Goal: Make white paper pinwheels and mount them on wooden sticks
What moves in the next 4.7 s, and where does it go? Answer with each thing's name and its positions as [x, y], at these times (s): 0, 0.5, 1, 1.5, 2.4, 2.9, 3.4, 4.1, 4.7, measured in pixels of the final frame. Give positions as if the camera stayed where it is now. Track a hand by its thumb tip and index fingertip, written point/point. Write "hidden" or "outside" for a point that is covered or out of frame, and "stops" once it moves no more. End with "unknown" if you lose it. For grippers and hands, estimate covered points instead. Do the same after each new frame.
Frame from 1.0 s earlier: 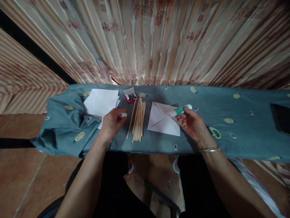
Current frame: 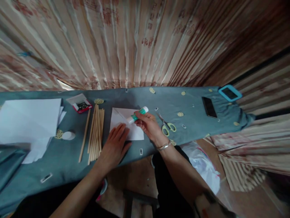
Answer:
green and white glue tube: [138, 114] [138, 116] [140, 116] [137, 118] [133, 118] [132, 119] [132, 120] stops
right hand: [136, 113]/[136, 115] [135, 114]/[135, 115] [135, 117]/[139, 118] [131, 119]/[136, 118] [127, 122]/[133, 120] [126, 123]/[131, 121] [126, 125]/[130, 121] [129, 127]/[131, 123] [129, 125]/[132, 121]

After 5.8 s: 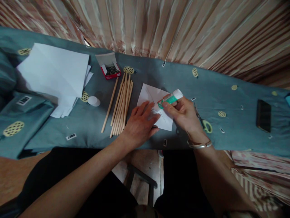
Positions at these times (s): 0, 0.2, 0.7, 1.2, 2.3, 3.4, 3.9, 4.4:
green and white glue tube: [169, 101] [186, 93] [178, 95] [163, 102] [148, 111] [91, 92] [96, 96] [96, 96]
white glue cap: [93, 101] [93, 101] [93, 101] [93, 101] [130, 106] [74, 103] [84, 107] [84, 107]
left hand: [156, 128]/[159, 117] [156, 128]/[158, 117] [147, 116]/[150, 103] [95, 104]/[98, 96] [132, 110]/[129, 99] [90, 100]/[84, 89] [153, 131]/[155, 125] [156, 126]/[154, 127]
right hand: [163, 102]/[164, 101] [184, 92]/[179, 93] [188, 88]/[182, 93] [170, 102]/[167, 98] [156, 111]/[154, 106] [172, 113]/[170, 108] [174, 124]/[166, 116] [175, 129]/[167, 116]

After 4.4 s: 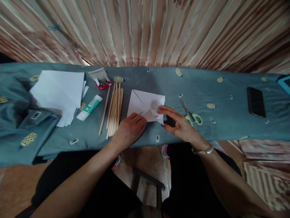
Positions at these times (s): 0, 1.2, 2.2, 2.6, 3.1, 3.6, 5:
white paper square with diagonal cuts (pinwheel): [147, 107] [146, 111] [145, 111] [145, 111] [145, 111] [147, 111] [150, 113]
left hand: [146, 124]/[145, 126] [147, 128]/[150, 126] [147, 128]/[149, 126] [147, 128]/[149, 127] [147, 127]/[148, 127] [145, 127]/[146, 127] [152, 131]/[150, 132]
right hand: [165, 125]/[156, 114] [151, 118]/[151, 118] [150, 118]/[147, 115] [151, 118]/[144, 114] [153, 121]/[143, 114] [159, 104]/[158, 95] [162, 122]/[160, 120]

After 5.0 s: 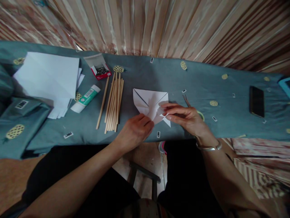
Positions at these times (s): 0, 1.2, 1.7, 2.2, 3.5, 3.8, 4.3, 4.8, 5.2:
left hand: [153, 127]/[151, 128] [152, 128]/[154, 125] [153, 128]/[154, 126] [152, 128]/[154, 127] [151, 126]/[152, 127] [152, 128]/[152, 127] [138, 115]/[142, 114] [155, 127]/[152, 125] [146, 123]/[145, 125]
right hand: [165, 118]/[163, 115] [154, 112]/[153, 112] [154, 112]/[153, 112] [155, 112]/[151, 113] [162, 112]/[151, 108] [161, 98]/[158, 90] [169, 100]/[165, 99] [171, 102]/[167, 101] [178, 109]/[168, 103]

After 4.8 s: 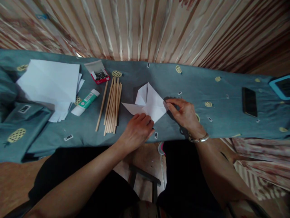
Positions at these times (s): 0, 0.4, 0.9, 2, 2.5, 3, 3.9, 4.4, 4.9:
left hand: [152, 128]/[150, 127] [144, 124]/[143, 127] [139, 124]/[138, 125] [144, 126]/[147, 123] [144, 125]/[146, 122] [143, 124]/[146, 122] [144, 124]/[145, 123] [144, 124]/[145, 123] [135, 112]/[140, 113]
right hand: [167, 104]/[164, 103] [174, 110]/[164, 105] [164, 121]/[160, 117] [149, 112]/[147, 113] [148, 111]/[146, 112] [148, 111]/[146, 111] [150, 116]/[141, 111] [161, 101]/[157, 93] [165, 111]/[165, 107]

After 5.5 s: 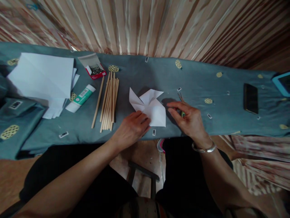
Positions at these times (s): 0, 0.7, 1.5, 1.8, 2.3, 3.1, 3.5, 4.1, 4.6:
left hand: [149, 126]/[148, 124] [147, 125]/[146, 125] [147, 125]/[149, 122] [147, 124]/[149, 123] [148, 123]/[149, 122] [148, 123]/[149, 123] [147, 123]/[148, 123] [128, 108]/[131, 108] [147, 115]/[150, 113]
right hand: [169, 110]/[165, 106] [162, 120]/[159, 117] [152, 110]/[150, 111] [151, 109]/[150, 111] [153, 110]/[149, 110] [151, 111]/[146, 109] [153, 113]/[144, 111] [157, 114]/[146, 110] [155, 113]/[145, 109]

